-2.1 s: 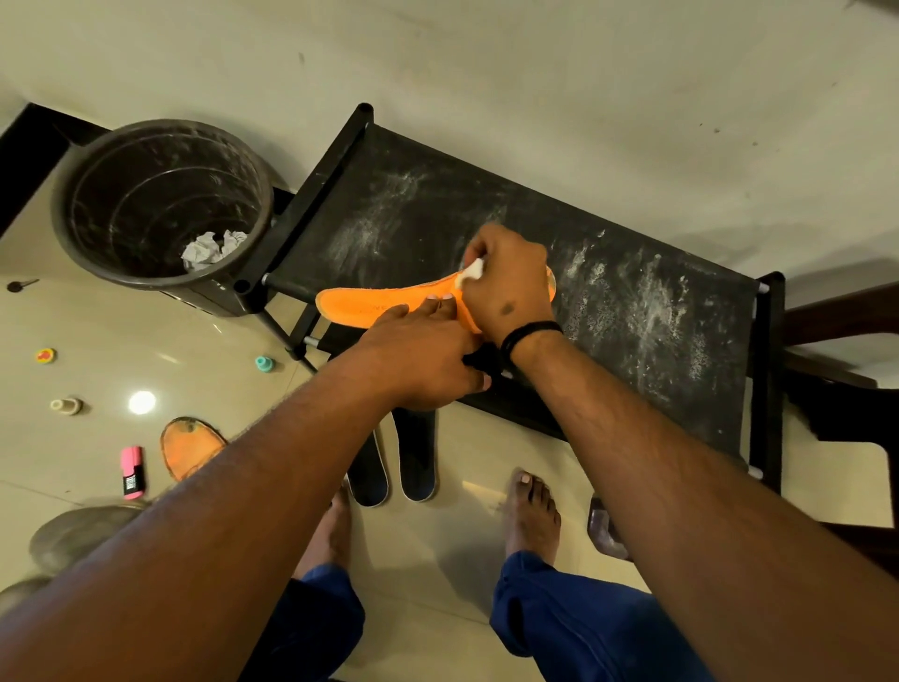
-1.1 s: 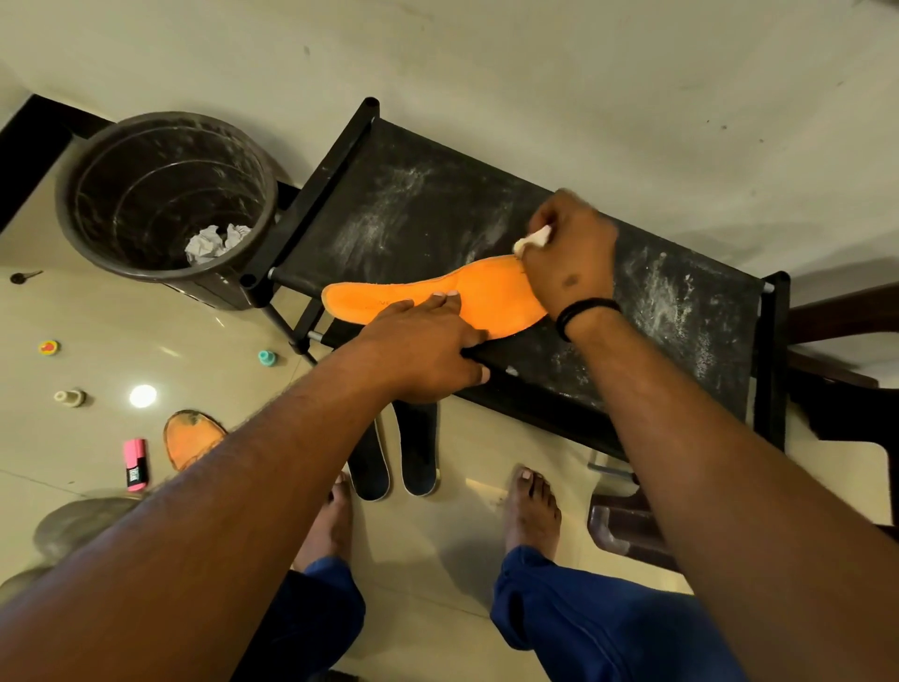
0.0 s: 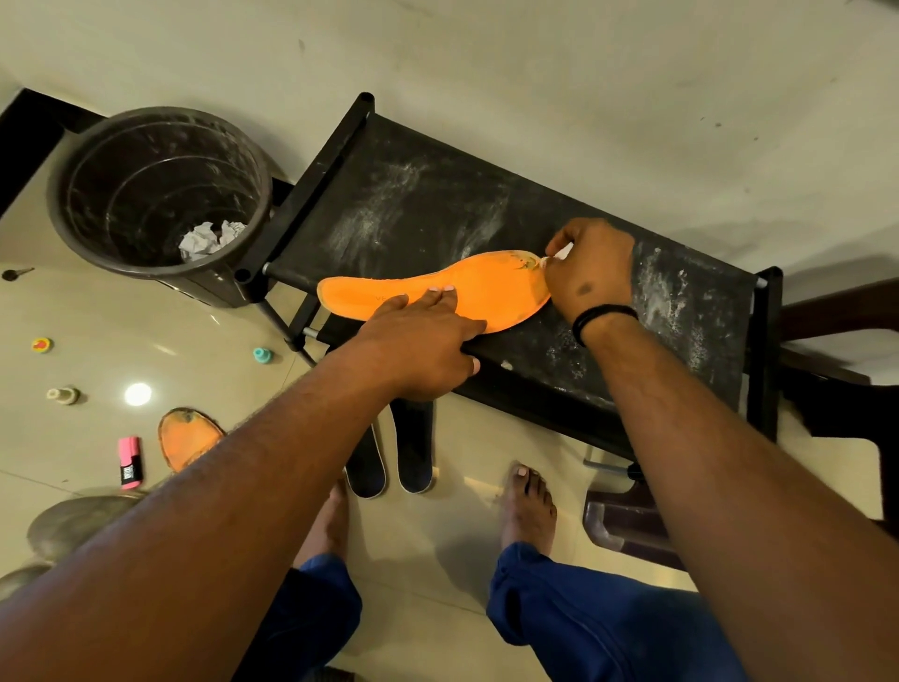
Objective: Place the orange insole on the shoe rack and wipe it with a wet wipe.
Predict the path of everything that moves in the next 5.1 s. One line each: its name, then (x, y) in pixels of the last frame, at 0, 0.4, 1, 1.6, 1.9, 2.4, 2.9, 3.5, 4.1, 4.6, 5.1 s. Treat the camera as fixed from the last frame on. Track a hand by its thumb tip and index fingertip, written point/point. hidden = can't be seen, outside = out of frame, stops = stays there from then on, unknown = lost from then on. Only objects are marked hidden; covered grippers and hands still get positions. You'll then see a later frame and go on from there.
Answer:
orange insole: (438, 291) (435, 291) (436, 292) (436, 289) (435, 289) (435, 289) (435, 290) (438, 290) (439, 288) (440, 293) (308, 286)
crumpled white wet wipe: (560, 253) (551, 256) (488, 251) (473, 258) (477, 258) (490, 323) (508, 329) (522, 290) (535, 252) (522, 271) (388, 309)
left hand: (478, 356)/(490, 312) (479, 356)/(490, 312) (480, 359)/(495, 313) (481, 359)/(495, 313) (481, 359)/(494, 314) (478, 357)/(491, 312) (472, 338)/(482, 315) (458, 333)/(472, 307) (455, 319)/(469, 304) (414, 299)/(408, 255) (268, 304)/(266, 311)
right hand: (560, 263)/(546, 256) (557, 262)/(542, 257) (478, 262)/(470, 262) (482, 257)/(472, 258) (475, 264)/(463, 266) (495, 278)/(493, 288) (509, 295)/(508, 307) (548, 275)/(544, 286) (543, 253)/(530, 250) (511, 289)/(504, 298) (327, 298)/(345, 342)

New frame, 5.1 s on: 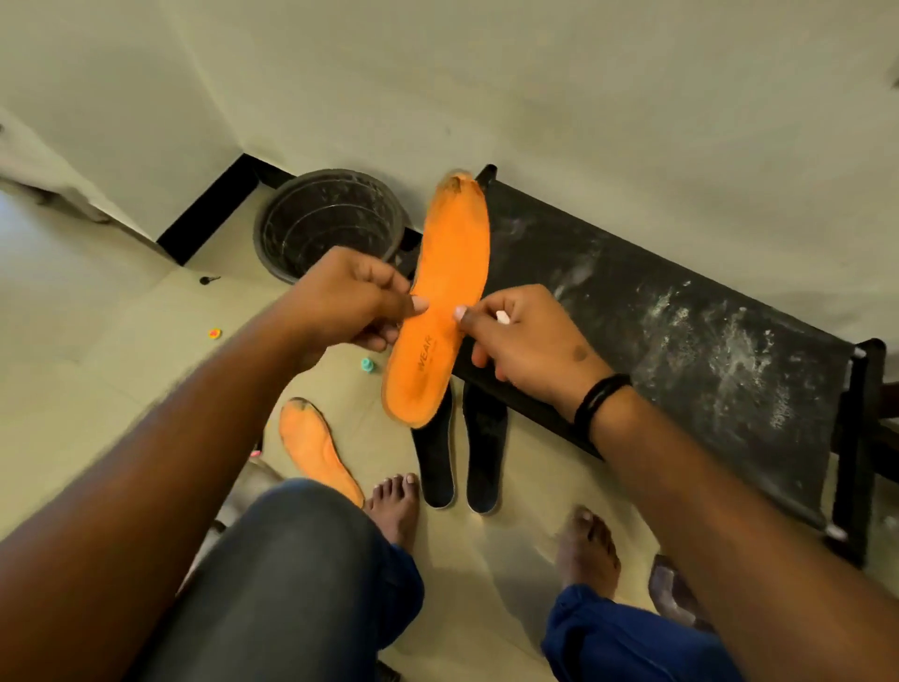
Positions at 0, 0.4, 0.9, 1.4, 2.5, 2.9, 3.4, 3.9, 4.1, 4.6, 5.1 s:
orange insole: (441, 298) (317, 397) (345, 427) (350, 420) (366, 420) stops
orange insole: (320, 457) (320, 457) (320, 457) (316, 447) (234, 291) (676, 353) (669, 312) (666, 295) (641, 319) (640, 345) (597, 338)
crumpled white wet wipe: (501, 318) (379, 417) (382, 436) (368, 459) (382, 318) (701, 359) (675, 372) (682, 344) (707, 343) (688, 317) (637, 330)
left hand: (419, 304)/(415, 309) (303, 403)/(308, 413) (342, 438)/(338, 446) (327, 463)/(292, 459) (275, 261)/(279, 279) (591, 325)/(615, 309) (601, 325)/(588, 305) (664, 327)/(663, 356) (715, 366)/(685, 385) (621, 410)/(622, 360) (614, 393)/(605, 358)
right hand: (461, 303)/(465, 339) (345, 423)/(346, 424) (375, 442)/(370, 428) (362, 471)/(358, 453) (338, 309)/(339, 314) (643, 344)/(650, 332) (669, 340)/(662, 350) (668, 296)/(681, 316) (680, 307)/(694, 322) (692, 332)/(681, 340) (634, 333)/(628, 327)

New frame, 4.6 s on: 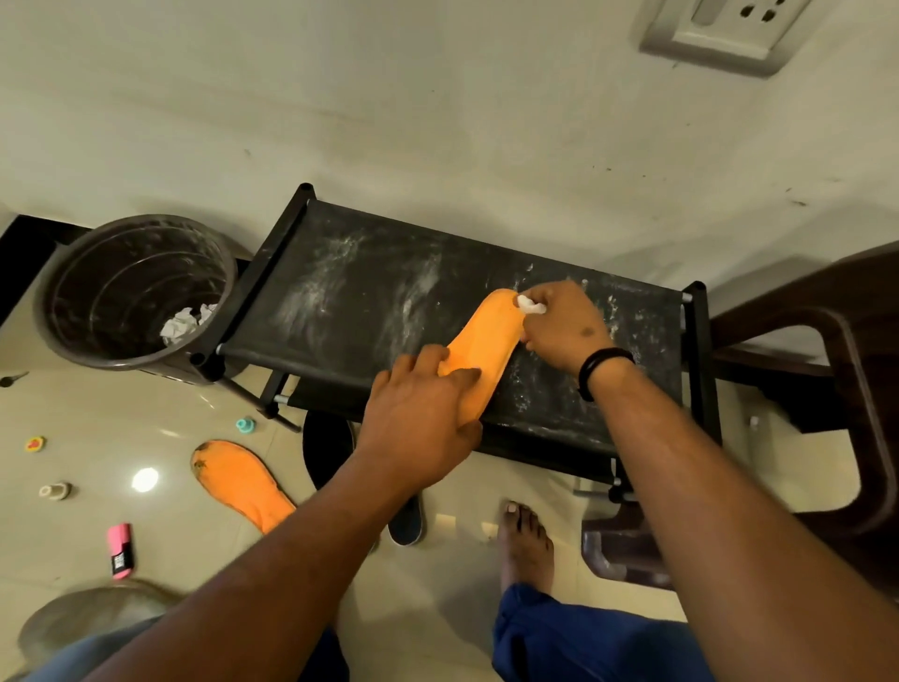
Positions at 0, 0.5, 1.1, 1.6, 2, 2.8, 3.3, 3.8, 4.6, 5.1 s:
orange insole: (461, 368) (423, 373) stops
crumpled white wet wipe: (531, 305) (487, 331) (484, 334) (496, 332) (479, 342) (476, 342) (476, 324) (469, 322) (477, 308) (478, 328)
left hand: (485, 423)/(478, 367) (475, 406)/(462, 369) (467, 404)/(466, 349) (465, 403)/(465, 356) (465, 403)/(468, 362) (464, 405)/(469, 369) (463, 405)/(464, 375) stops
right hand: (538, 320)/(532, 329) (485, 334)/(479, 329) (497, 343)/(484, 319) (501, 334)/(488, 337) (482, 343)/(474, 346) (477, 354)/(480, 337) (476, 339)/(476, 327) (474, 332)/(474, 318) (490, 307)/(486, 304) (486, 333)/(488, 321)

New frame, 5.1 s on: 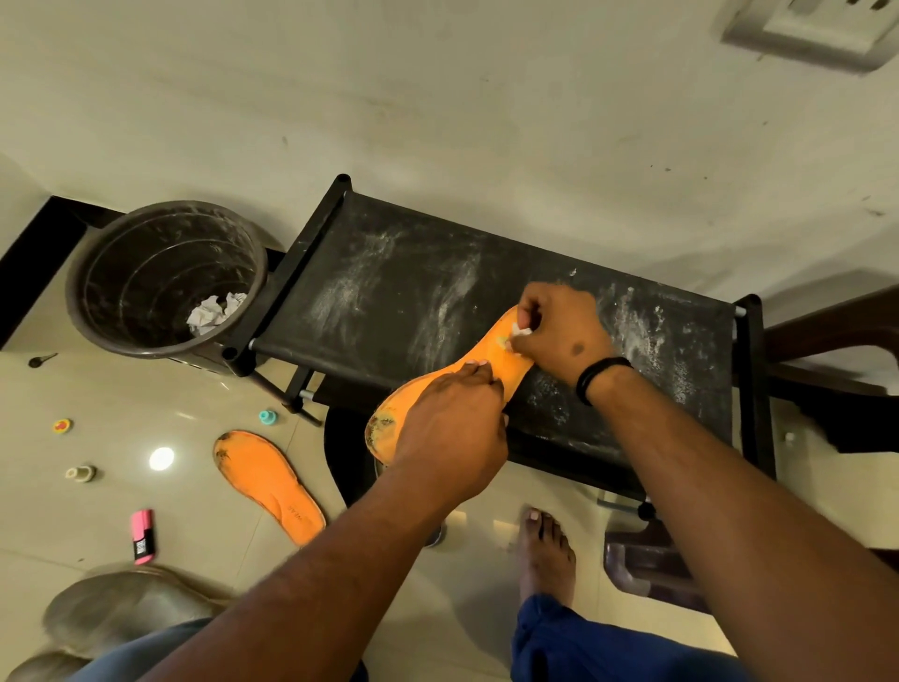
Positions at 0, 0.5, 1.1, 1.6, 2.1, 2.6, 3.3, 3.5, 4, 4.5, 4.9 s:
crumpled white wet wipe: (518, 333) (546, 329) (519, 349) (501, 354) (486, 349) (482, 343) (469, 357) (502, 340) (542, 321) (550, 308) (507, 341)
left hand: (504, 409)/(499, 379) (502, 409)/(499, 379) (497, 414)/(493, 386) (502, 407)/(495, 391) (506, 409)/(497, 402) (501, 411)/(493, 408) (480, 427)/(482, 407) (483, 425)/(480, 406) (484, 424)/(482, 406) (486, 387)/(488, 378) (497, 388)/(475, 331)
right hand: (525, 339)/(530, 327) (549, 336)/(550, 326) (523, 358)/(524, 348) (509, 362)/(508, 350) (501, 350)/(491, 346) (490, 341)/(494, 335) (478, 364)/(482, 354) (510, 350)/(510, 339) (554, 328)/(544, 318) (558, 311)/(556, 304) (499, 343)/(511, 330)

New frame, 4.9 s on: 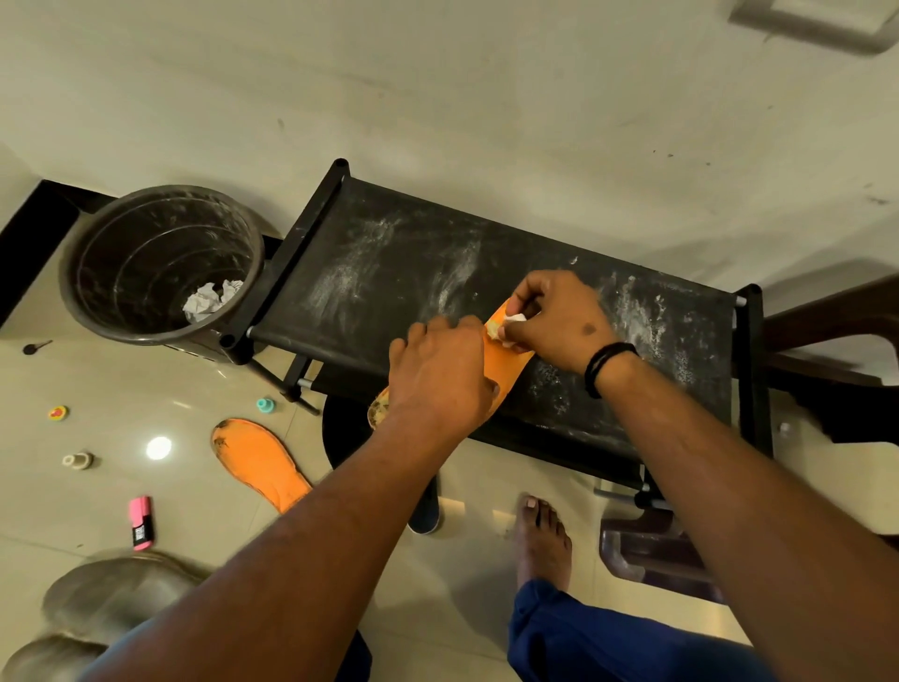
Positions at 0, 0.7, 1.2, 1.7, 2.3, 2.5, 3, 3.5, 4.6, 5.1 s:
orange insole: (464, 361) (450, 314) (472, 331) (461, 337) (461, 336) (463, 336) stops
crumpled white wet wipe: (507, 328) (507, 283) (497, 334) (515, 313) (473, 334) (485, 318) (485, 313) (469, 320) (487, 301) (473, 318)
left hand: (497, 375)/(475, 318) (457, 332)/(471, 335) (502, 396)/(479, 393) (505, 436)/(466, 417) (501, 446)/(468, 418) (500, 446)/(470, 411) (495, 444)/(466, 414) (493, 440)/(470, 403) (489, 429)/(464, 402) (485, 414)/(462, 384)
right hand: (500, 330)/(512, 316) (504, 287)/(508, 278) (499, 333)/(497, 330) (507, 322)/(499, 313) (473, 336)/(464, 344) (493, 319)/(480, 324) (491, 315)/(477, 314) (476, 317)/(464, 321) (495, 304)/(482, 298) (484, 317)/(471, 320)

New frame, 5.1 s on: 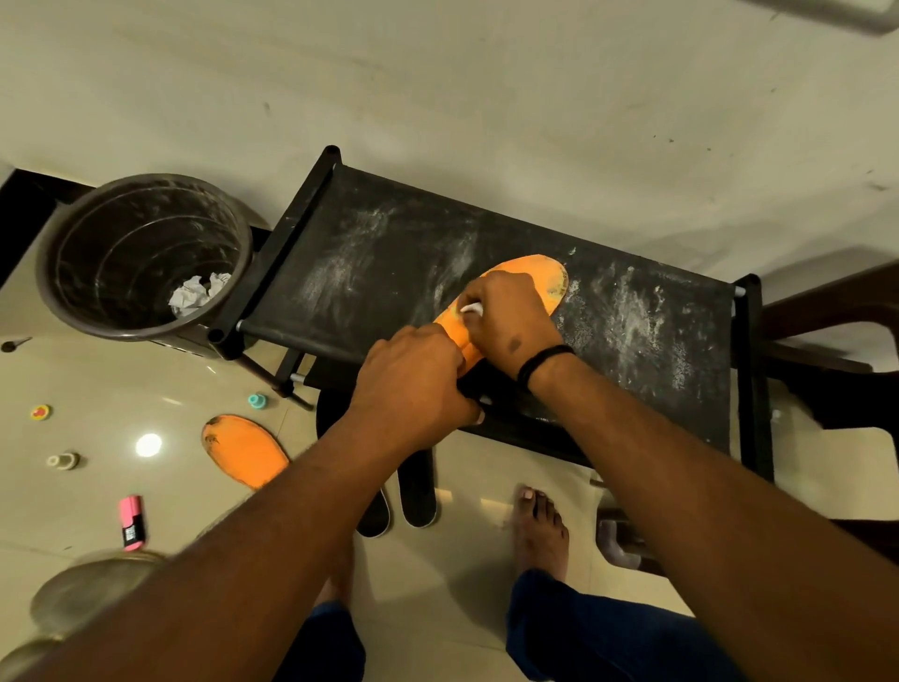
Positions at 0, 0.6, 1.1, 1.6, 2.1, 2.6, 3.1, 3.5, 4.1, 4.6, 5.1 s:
orange insole: (466, 323) (468, 328) (475, 322) (475, 320) (475, 318) (468, 318) (471, 317) (469, 318) (467, 319) (482, 336) (475, 392)
crumpled white wet wipe: (471, 309) (533, 307) (551, 306) (538, 302) (520, 291) (503, 289) (522, 275) (480, 289) (497, 278) (481, 305) (511, 322)
left hand: (485, 407)/(461, 377) (487, 399)/(459, 360) (506, 384)/(478, 335) (519, 391)/(477, 346) (518, 389)/(477, 355) (515, 397)/(481, 345) (512, 400)/(478, 345) (515, 401)/(484, 350) (498, 402)/(474, 357) (473, 357)/(463, 333) (484, 392)/(486, 375)
right hand: (482, 308)/(469, 311) (537, 310)/(521, 308) (560, 311)/(543, 306) (545, 308)/(528, 302) (531, 295)/(516, 288) (512, 290)/(501, 286) (533, 274)/(522, 267) (487, 286)/(473, 285) (501, 277)/(487, 275) (475, 309)/(466, 313) (513, 325)/(501, 325)

